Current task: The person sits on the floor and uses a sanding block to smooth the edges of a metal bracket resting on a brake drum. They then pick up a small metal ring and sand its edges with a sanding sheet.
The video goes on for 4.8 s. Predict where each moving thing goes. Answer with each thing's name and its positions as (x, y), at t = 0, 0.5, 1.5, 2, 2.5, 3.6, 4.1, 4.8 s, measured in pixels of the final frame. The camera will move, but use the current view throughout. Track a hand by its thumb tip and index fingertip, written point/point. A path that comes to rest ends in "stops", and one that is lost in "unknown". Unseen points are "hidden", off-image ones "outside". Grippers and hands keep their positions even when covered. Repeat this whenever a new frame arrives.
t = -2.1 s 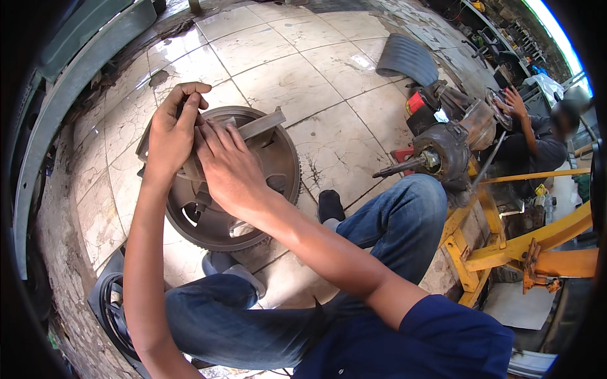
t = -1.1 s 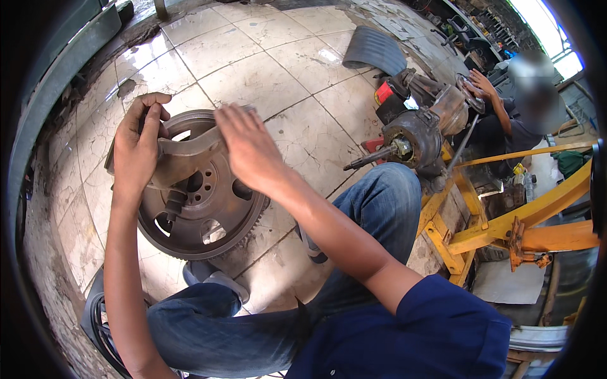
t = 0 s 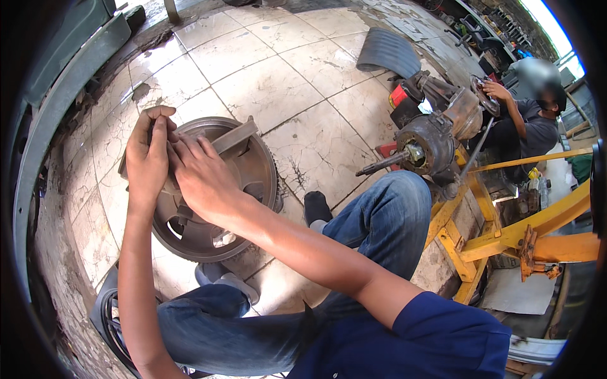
metal bracket arm with ball joints: (173, 176) (171, 178) (171, 176) (184, 170) (178, 177) (176, 181) (187, 173) (185, 172)
sandpaper sheet with red backing: (188, 143) (189, 143) (194, 141) (248, 121) (196, 142) (191, 146) (252, 132) (226, 131)
right hand: (184, 177)/(172, 143) (185, 177)/(174, 144) (190, 175)/(177, 144) (239, 146)/(229, 118) (198, 172)/(181, 142) (188, 181)/(173, 151) (258, 139)/(248, 109) (229, 158)/(212, 130)

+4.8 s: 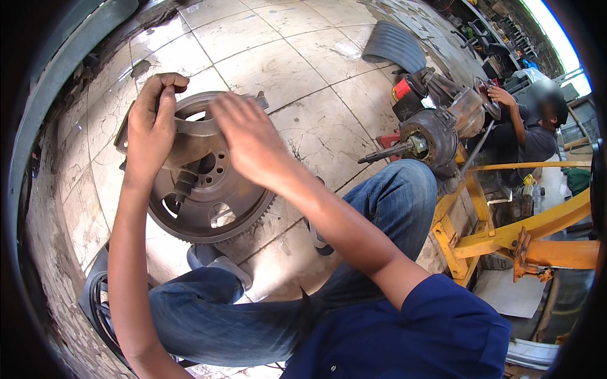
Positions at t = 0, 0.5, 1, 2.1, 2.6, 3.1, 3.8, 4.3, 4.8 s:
metal bracket arm with ball joints: (188, 141) (175, 145) (192, 141) (189, 137) (189, 138) (190, 138) (188, 138) (190, 144) (189, 144)
sandpaper sheet with red backing: (234, 102) (199, 112) (245, 111) (240, 111) (245, 110) (236, 104) (241, 117) (219, 133) (247, 117)
left hand: (167, 89)/(180, 82) (167, 87)/(181, 81) (169, 86)/(184, 81) (165, 81)/(179, 76) (165, 82)/(178, 75) (161, 84)/(175, 78) (163, 82)/(177, 76) (172, 89)/(182, 81) (183, 80)/(181, 83)
right hand: (235, 131)/(219, 100) (189, 147)/(180, 115) (249, 122)/(238, 89) (240, 121)/(229, 94) (251, 120)/(239, 90) (236, 135)/(220, 107) (249, 134)/(230, 98) (228, 151)/(207, 119) (252, 128)/(234, 97)

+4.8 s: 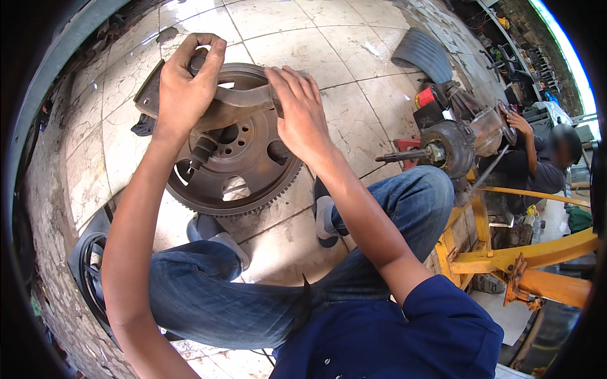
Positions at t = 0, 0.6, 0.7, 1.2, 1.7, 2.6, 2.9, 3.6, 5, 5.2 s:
metal bracket arm with ball joints: (217, 110) (213, 111) (212, 112) (217, 110) (217, 110) (213, 109) (248, 99) (215, 111) (242, 104) (244, 104)
sandpaper sheet with red backing: (279, 95) (234, 100) (235, 102) (274, 95) (272, 96) (270, 95) (271, 94) (271, 95) (244, 75) (245, 75)
left hand: (224, 43)/(219, 47) (215, 42)/(218, 46) (216, 43)/(219, 47) (223, 45)/(227, 50) (227, 48)/(227, 49) (182, 36)/outside (236, 60)/(267, 7) (217, 43)/(254, 23) (235, 74)/(273, 44) (235, 74)/(274, 42)
right hand: (282, 107)/(270, 72) (240, 113)/(230, 80) (241, 115)/(231, 80) (275, 111)/(267, 71) (273, 112)/(267, 73) (269, 111)/(265, 72) (269, 107)/(266, 71) (266, 110)/(263, 73) (234, 82)/(236, 76) (234, 81)/(236, 77)

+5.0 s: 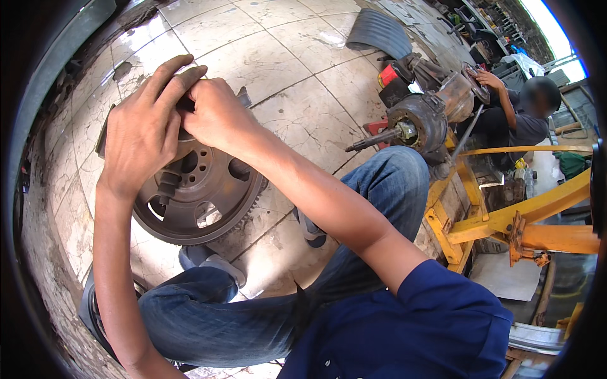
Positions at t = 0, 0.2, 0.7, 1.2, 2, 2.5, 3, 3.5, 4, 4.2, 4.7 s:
metal bracket arm with ball joints: (184, 135) (186, 135) (185, 144) (185, 144) (167, 150) (168, 148) (161, 145) (166, 141) (167, 141) (168, 141) (172, 144)
sandpaper sheet with red backing: (186, 103) (187, 103) (182, 103) (184, 103) (190, 106) (192, 104) (188, 106) (208, 99) (234, 89) (209, 99) (225, 98)
left hand: (171, 108)/(199, 68) (171, 107)/(199, 65) (172, 107)/(200, 61) (168, 105)/(198, 59) (149, 100)/(188, 60) (152, 95)/(178, 56) (145, 75)/(153, 69) (140, 81)/(154, 62) (140, 84)/(149, 59) (140, 84)/(151, 61) (156, 85)/(168, 76)
right hand: (178, 112)/(180, 106) (177, 112)/(179, 107) (170, 115)/(171, 109) (172, 109)/(174, 102) (175, 157)/(169, 128) (185, 153)/(167, 120) (181, 154)/(164, 122) (183, 143)/(183, 106) (207, 129)/(208, 93) (188, 147)/(185, 109) (208, 136)/(199, 108)

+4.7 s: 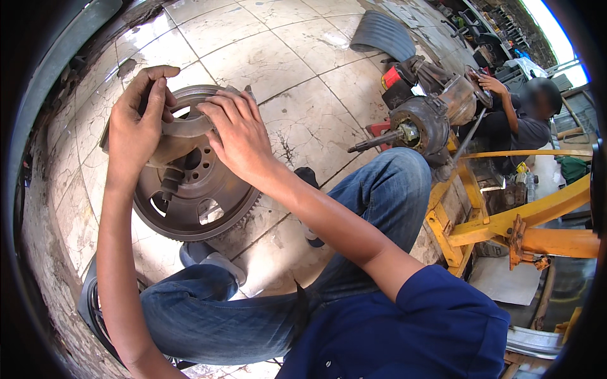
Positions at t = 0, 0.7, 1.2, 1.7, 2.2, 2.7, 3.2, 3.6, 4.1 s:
metal bracket arm with ball joints: (176, 140) (175, 139) (163, 141) (178, 139) (166, 145) (174, 140) (175, 141) (174, 142) (170, 137)
sandpaper sheet with red backing: (230, 97) (220, 98) (204, 104) (237, 89) (200, 104) (251, 86) (219, 102) (242, 91) (237, 87)
left hand: (162, 82)/(174, 74) (159, 78)/(169, 72) (155, 75)/(164, 68) (157, 79)/(168, 71) (157, 76)/(168, 69) (165, 81)/(175, 74) (162, 82)/(174, 73) (171, 87)/(179, 68) (154, 127)/(142, 78)
right hand: (212, 134)/(204, 106) (199, 139)/(195, 109) (174, 155)/(171, 112) (229, 123)/(216, 88) (201, 145)/(178, 115) (245, 119)/(229, 86) (217, 143)/(196, 113) (235, 127)/(220, 95) (230, 121)/(214, 90)

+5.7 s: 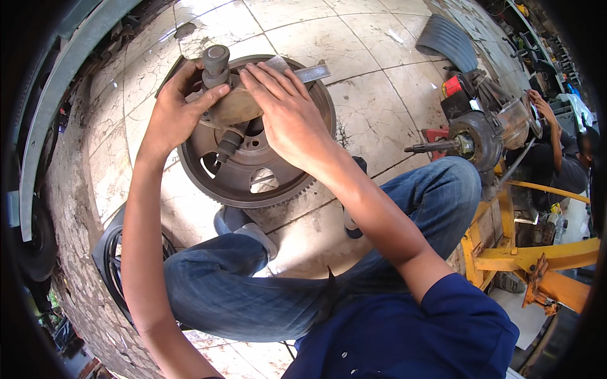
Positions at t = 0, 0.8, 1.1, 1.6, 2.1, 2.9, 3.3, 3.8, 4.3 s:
sandpaper sheet with red backing: (275, 67) (261, 54) (235, 65) (246, 71) (247, 40) (227, 29) (237, 34) (283, 40) (242, 30)
left hand: (224, 86)/(215, 66) (219, 71)/(217, 54) (220, 71)/(209, 65) (224, 71)/(214, 63) (228, 69)/(210, 63) (227, 65)/(217, 45) (232, 72)/(220, 58) (231, 69)/(219, 64) (232, 67)/(219, 63)
right hand: (265, 109)/(247, 74) (265, 84)/(259, 38) (243, 85)/(234, 42) (253, 77)/(241, 38) (249, 74)/(227, 38) (238, 69)/(205, 42) (247, 80)/(215, 50) (298, 65)/(261, 42) (268, 58)/(224, 33)

